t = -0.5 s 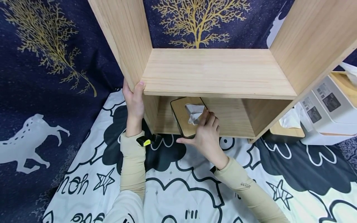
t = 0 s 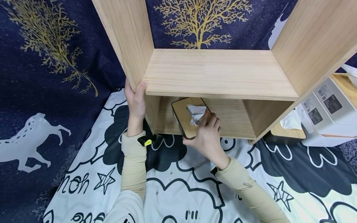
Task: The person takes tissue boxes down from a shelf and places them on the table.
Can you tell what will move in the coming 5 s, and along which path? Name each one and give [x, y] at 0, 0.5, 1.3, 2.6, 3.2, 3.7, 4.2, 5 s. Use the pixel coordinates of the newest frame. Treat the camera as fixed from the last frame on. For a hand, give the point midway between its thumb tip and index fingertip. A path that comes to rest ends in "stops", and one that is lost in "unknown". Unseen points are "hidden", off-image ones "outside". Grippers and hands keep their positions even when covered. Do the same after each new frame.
black tissue box with wooden lid: [192, 118] [194, 119] [194, 119] [197, 122] [200, 124] [203, 125] [205, 126] [210, 129]
right hand: [195, 124] [196, 126] [195, 128] [199, 132] [202, 135] [204, 136] [207, 138] [211, 140]

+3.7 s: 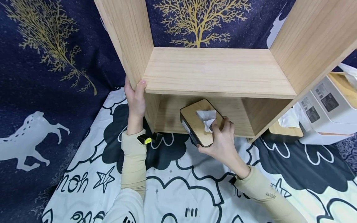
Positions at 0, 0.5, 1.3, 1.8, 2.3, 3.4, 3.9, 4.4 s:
black tissue box with wooden lid: [202, 123] [204, 124] [209, 128] [211, 130] [213, 133] [221, 144] [225, 147] [229, 148]
right hand: [204, 134] [207, 136] [211, 138] [213, 141] [216, 145] [227, 160] [232, 164] [236, 165]

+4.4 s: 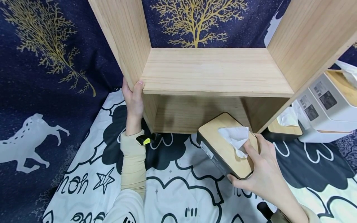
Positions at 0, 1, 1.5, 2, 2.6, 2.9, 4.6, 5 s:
black tissue box with wooden lid: [228, 147] [255, 151] [263, 154] [271, 157] [280, 159] [287, 160] hidden [313, 139]
right hand: [234, 164] [262, 167] [271, 169] [279, 170] [288, 172] [295, 172] unknown

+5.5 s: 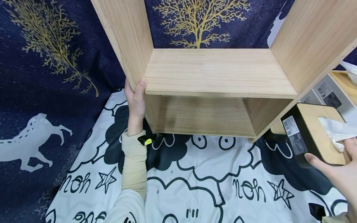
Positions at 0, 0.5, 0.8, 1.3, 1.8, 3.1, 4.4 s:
black tissue box with wooden lid: [317, 135] [314, 129] [311, 125] [308, 120] [305, 115] [296, 114] [296, 115]
right hand: [329, 144] [318, 136] [314, 133] [307, 130] [301, 127] [288, 120] [287, 118]

